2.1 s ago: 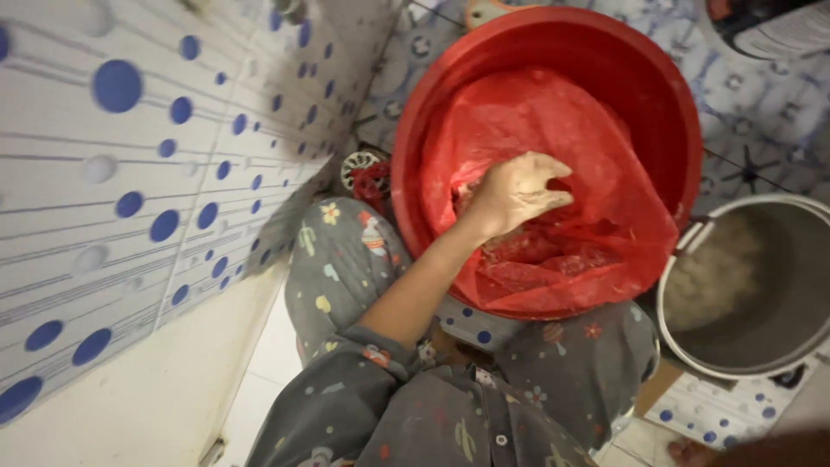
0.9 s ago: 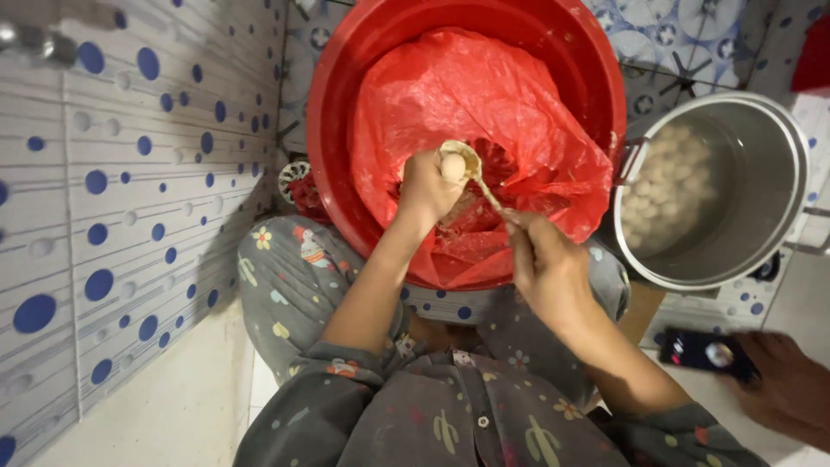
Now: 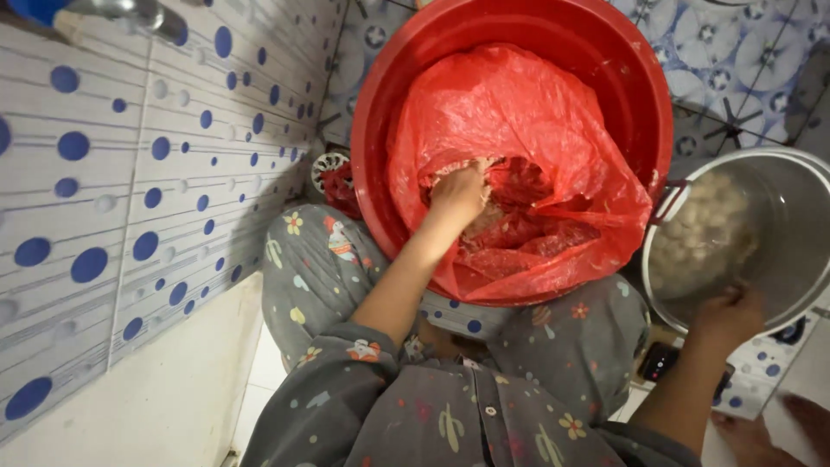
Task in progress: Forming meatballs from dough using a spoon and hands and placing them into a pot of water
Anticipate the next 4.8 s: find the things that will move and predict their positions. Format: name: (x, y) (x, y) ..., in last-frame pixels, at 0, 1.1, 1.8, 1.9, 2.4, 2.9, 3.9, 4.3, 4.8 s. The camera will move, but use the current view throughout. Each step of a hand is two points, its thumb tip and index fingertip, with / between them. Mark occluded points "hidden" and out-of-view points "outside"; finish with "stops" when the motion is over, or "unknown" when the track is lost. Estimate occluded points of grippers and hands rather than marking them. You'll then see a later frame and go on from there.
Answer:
gold spoon: (742, 270) (688, 230) (691, 228) (694, 226) (691, 227) (690, 227) (691, 227) (691, 228) (703, 229)
lump of beige dough: (480, 197) (488, 212) (485, 200) (492, 201) (504, 215) (513, 216) (503, 211) (520, 210) (525, 216)
left hand: (485, 189)/(480, 172) (510, 218)/(500, 174) (509, 189)/(497, 176) (517, 193)/(509, 179) (530, 210)/(522, 198) (543, 223)/(531, 202) (536, 220)/(514, 212) (549, 221)/(544, 202) (563, 226)/(553, 214)
right hand: (737, 290)/(739, 278) (668, 259)/(676, 255) (670, 258)/(677, 250) (672, 259)/(679, 251) (672, 258)/(678, 250) (670, 256)/(676, 248) (671, 258)/(678, 250) (672, 259)/(678, 252) (683, 272)/(692, 260)

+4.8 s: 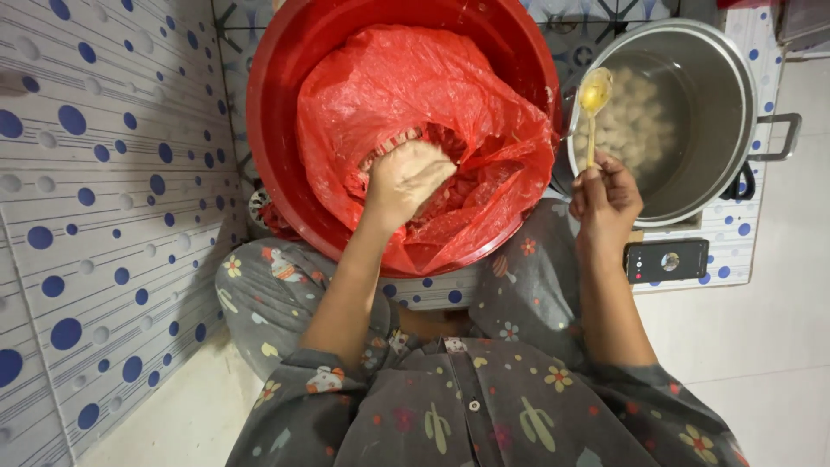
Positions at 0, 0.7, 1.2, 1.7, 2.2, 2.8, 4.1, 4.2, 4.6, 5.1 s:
gold spoon: (591, 125) (507, 174) (486, 186) (576, 175) (622, 140) (588, 193) (547, 379) (606, 388) (613, 304) (622, 178)
lump of beige dough: (418, 174) (439, 173) (433, 192) (416, 174) (397, 168) (417, 190) (406, 219) (409, 227) (414, 215) (417, 192)
beige meatball: hidden hidden (432, 180) (558, 144) hidden hidden hidden hidden hidden hidden
left hand: (457, 169)/(444, 163) (473, 182)/(464, 157) (472, 184)/(462, 176) (441, 181)/(427, 181) (407, 203)/(397, 164) (430, 193)/(421, 175) (437, 193)/(408, 196) (441, 193)/(410, 209) (445, 182)/(438, 173) (440, 153)/(428, 162)
right hand: (591, 170)/(595, 157) (533, 222)/(528, 206) (521, 233)/(508, 218) (592, 212)/(583, 206) (630, 169)/(629, 157) (597, 232)/(594, 220) (568, 431)/(563, 404) (619, 445)/(614, 425) outside (595, 238)/(589, 209)

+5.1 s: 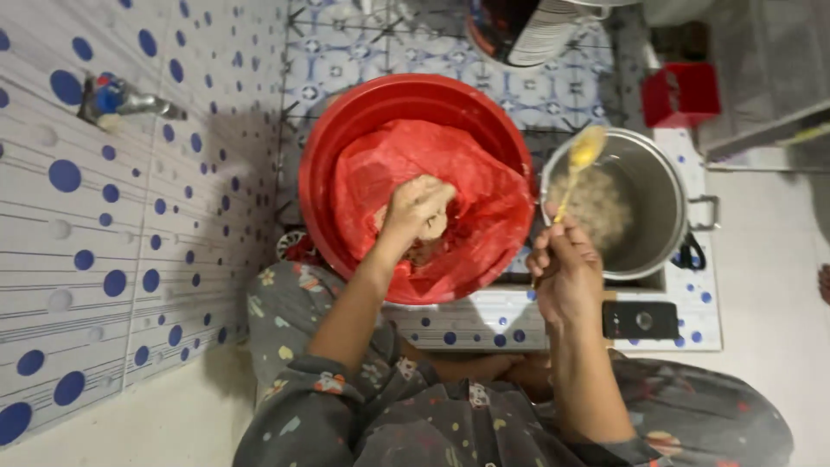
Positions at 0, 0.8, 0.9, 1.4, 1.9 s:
gold spoon: (571, 184) (479, 199) (477, 201) (475, 204) (467, 201)
left hand: (447, 185)/(438, 192) (436, 188)/(435, 196) (438, 194)/(430, 203) (448, 197)/(437, 201) (456, 205)/(450, 196)
right hand: (557, 227)/(552, 209) (496, 229)/(490, 217) (494, 230)/(488, 218) (493, 238)/(489, 222) (488, 235)/(487, 227)

